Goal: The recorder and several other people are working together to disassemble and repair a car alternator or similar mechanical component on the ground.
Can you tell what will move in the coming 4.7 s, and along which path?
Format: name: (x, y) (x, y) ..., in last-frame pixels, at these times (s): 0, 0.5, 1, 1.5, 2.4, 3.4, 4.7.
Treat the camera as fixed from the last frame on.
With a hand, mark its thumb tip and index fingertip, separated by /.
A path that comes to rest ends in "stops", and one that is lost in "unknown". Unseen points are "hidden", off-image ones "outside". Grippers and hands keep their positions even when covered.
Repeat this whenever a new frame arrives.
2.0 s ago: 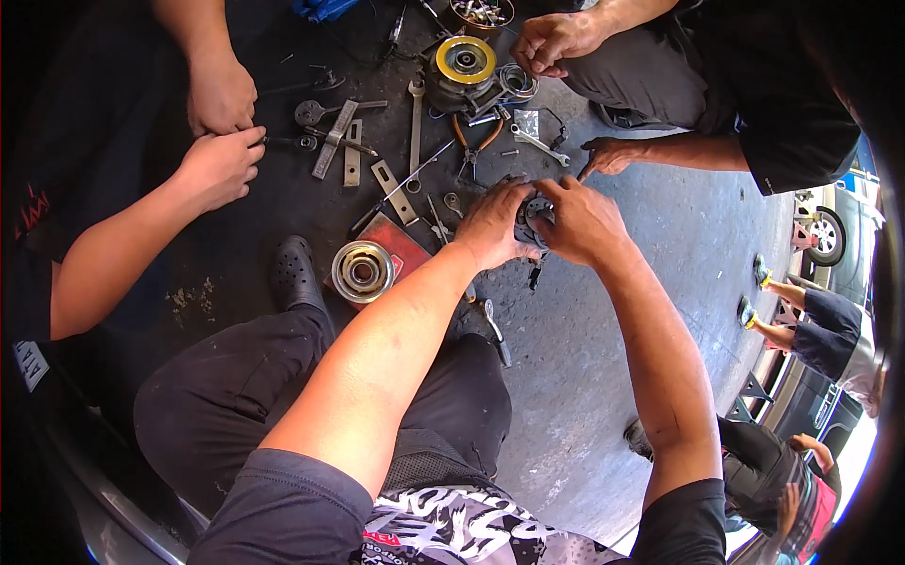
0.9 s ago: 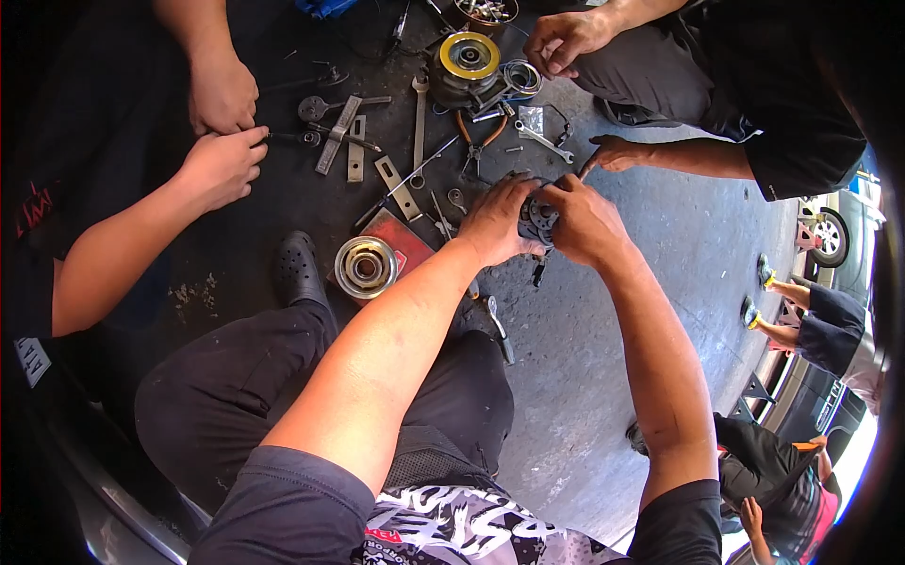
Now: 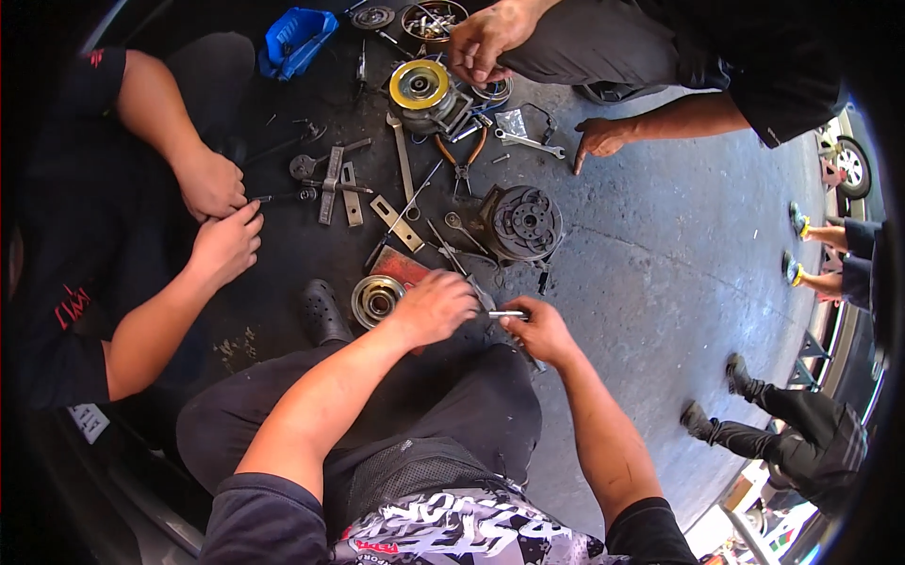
round puller plate with handle: (303, 167) (303, 167) (303, 167) (303, 167) (305, 166) (356, 246) (285, 329)
ratchet wrench with blue grip: (529, 353) (529, 353) (518, 328) (519, 327) (523, 336) stops
short metal rod: (506, 314) (452, 259) hidden hidden hidden hidden hidden
left hand: (468, 316)/(471, 305) (399, 239)/(387, 225) (523, 249)/(562, 216) (543, 254)/(580, 232) (314, 172)/(289, 151) (336, 212)/(344, 186) (263, 312)/(327, 320)
right hand: (503, 321)/(506, 315) (444, 268)/(448, 264) (516, 330)/(520, 321) (515, 336)/(521, 324) (521, 348)/(525, 342) (381, 279)/(377, 269) (431, 190)/(432, 184)

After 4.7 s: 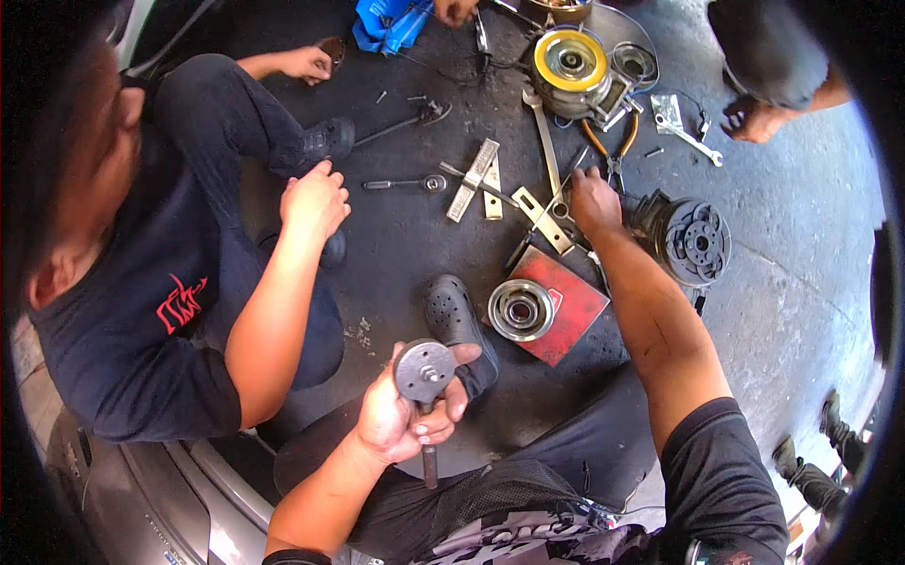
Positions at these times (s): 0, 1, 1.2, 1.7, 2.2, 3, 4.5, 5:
round puller plate with handle: (426, 371) (624, 466) (622, 465) (618, 462) (614, 455) (604, 448) (600, 451) (594, 413)
left hand: (394, 339)/(471, 349) (591, 390)/(611, 338) (598, 390)/(618, 341) (592, 385)/(613, 338) (586, 378)/(610, 331) (575, 369)/(595, 328) (580, 397)/(586, 338) (582, 390)/(576, 321)
right hand: (578, 183)/(577, 175) (618, 380)/(604, 395) (626, 388)/(608, 401) (610, 389)/(601, 389) (612, 391)/(607, 388) (613, 387)/(598, 382) (749, 230)/(756, 184) (727, 205)/(716, 177)

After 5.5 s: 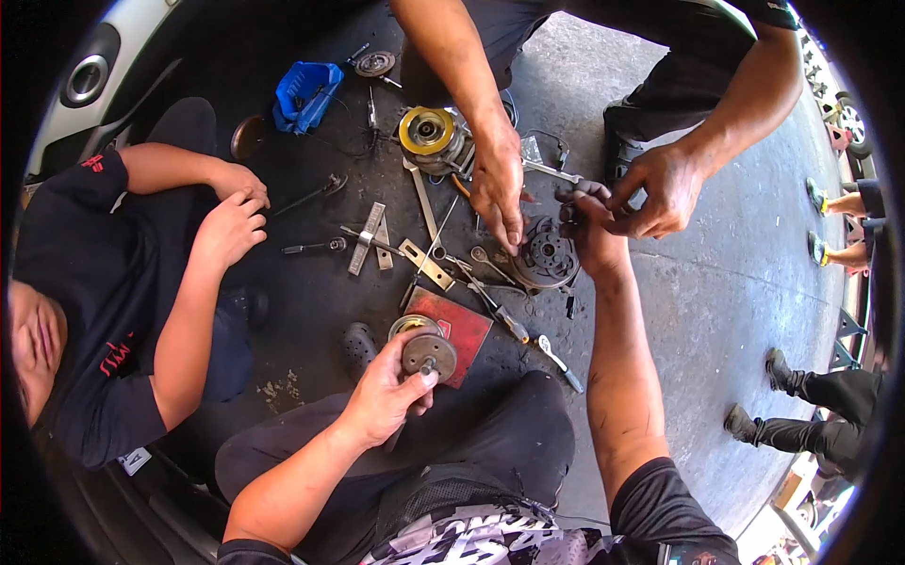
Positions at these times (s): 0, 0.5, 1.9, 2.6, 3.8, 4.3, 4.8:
round puller plate with handle: (428, 359) (400, 388) (407, 395) (404, 394) (400, 391) stops
handful of small bolts: hidden (523, 191) (581, 349) (555, 370) (569, 238) hidden hidden
left hand: (436, 375)/(432, 336) (402, 396)/(402, 384) (408, 416)/(407, 387) (405, 416)/(407, 385) (400, 417)/(397, 381) (396, 420)/(396, 384) (393, 421)/(394, 384)
right hand: (579, 193)/(575, 192) (529, 197)/(522, 187) (603, 351)/(591, 332) (647, 346)/(543, 311) (568, 241)/(565, 228) (563, 258)/(555, 250) (570, 253)/(566, 247)

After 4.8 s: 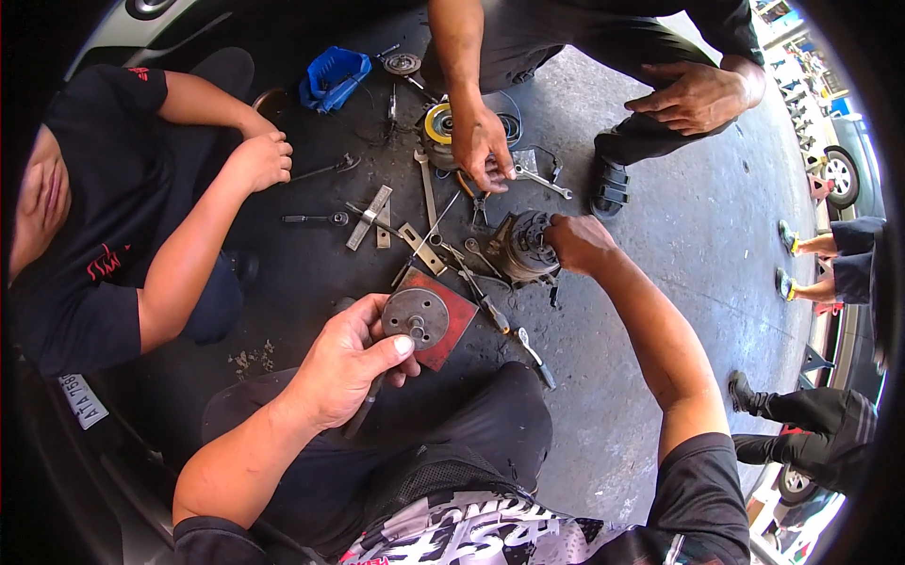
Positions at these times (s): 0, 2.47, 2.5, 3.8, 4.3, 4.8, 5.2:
grey compressor with dark clutch plate: (525, 246) (525, 246) (525, 246) (525, 246) (502, 239) stops
round puller plate with handle: (416, 319) (437, 311) (443, 309) (598, 356) stops
left hand: (413, 341)/(412, 313) (431, 328)/(433, 308) (438, 326)/(439, 307) (534, 258)/(557, 209) (503, 254)/(490, 187) (502, 244)/(482, 178) (501, 201)/(480, 180)
right hand: (560, 245)/(556, 241) (539, 276)/(544, 259) (530, 290)/(535, 276) (595, 348)/(583, 355) stops

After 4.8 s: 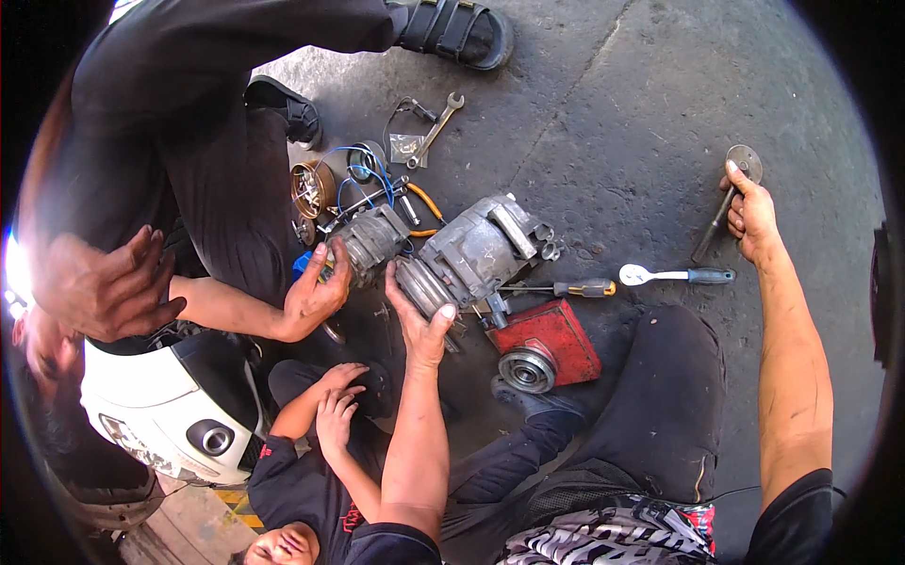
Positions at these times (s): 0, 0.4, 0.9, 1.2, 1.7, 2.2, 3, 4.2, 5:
grey compressor with dark clutch plate: (467, 258) (466, 259) (468, 256) (465, 251) (464, 245) (492, 243) stops
round puller plate with handle: (742, 167) (741, 166) (739, 161) (736, 157) (737, 155) (737, 158) (502, 306) (448, 296) (440, 252)
left hand: (453, 308)/(389, 262) (391, 305)/(395, 258) (387, 282)/(394, 254) (383, 274)/(408, 255) (379, 267)/(412, 254) (439, 224)/(431, 223) (525, 353)/(534, 332) (466, 330)/(463, 300) (431, 290)/(449, 281)
right hand: (731, 160)/(727, 186) (730, 160)/(726, 185) (725, 155)/(721, 176) (722, 153)/(717, 172) (721, 152)/(717, 172) (723, 151)/(720, 175) (593, 323)/(580, 297) (434, 285)/(421, 277) (435, 231)/(433, 215)

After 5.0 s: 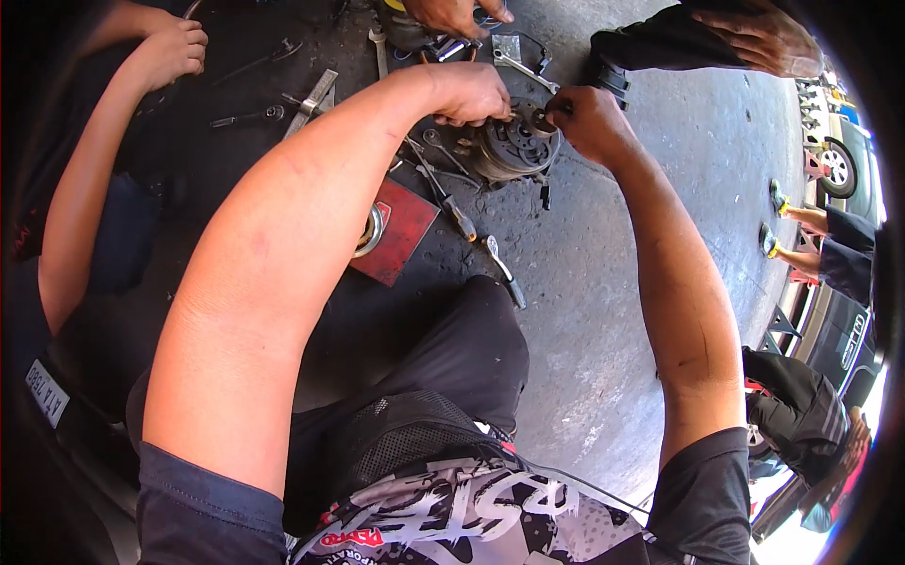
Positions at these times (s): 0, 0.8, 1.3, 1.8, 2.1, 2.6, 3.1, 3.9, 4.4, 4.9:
left hand: (507, 116)/(501, 125) (502, 118)/(505, 113) (493, 109)/(497, 104) (507, 107)/(509, 106) (511, 105)/(512, 103) (506, 107)/(506, 102) (502, 110)/(503, 104) stops
right hand: (552, 115)/(554, 109) (559, 129)/(561, 122) (556, 127)/(558, 121) (563, 116)/(560, 110) (565, 119)/(562, 111) (561, 121)/(560, 115) (564, 129)/(560, 120) (558, 136)/(555, 122) (563, 135)/(560, 124) (555, 131)/(558, 123)

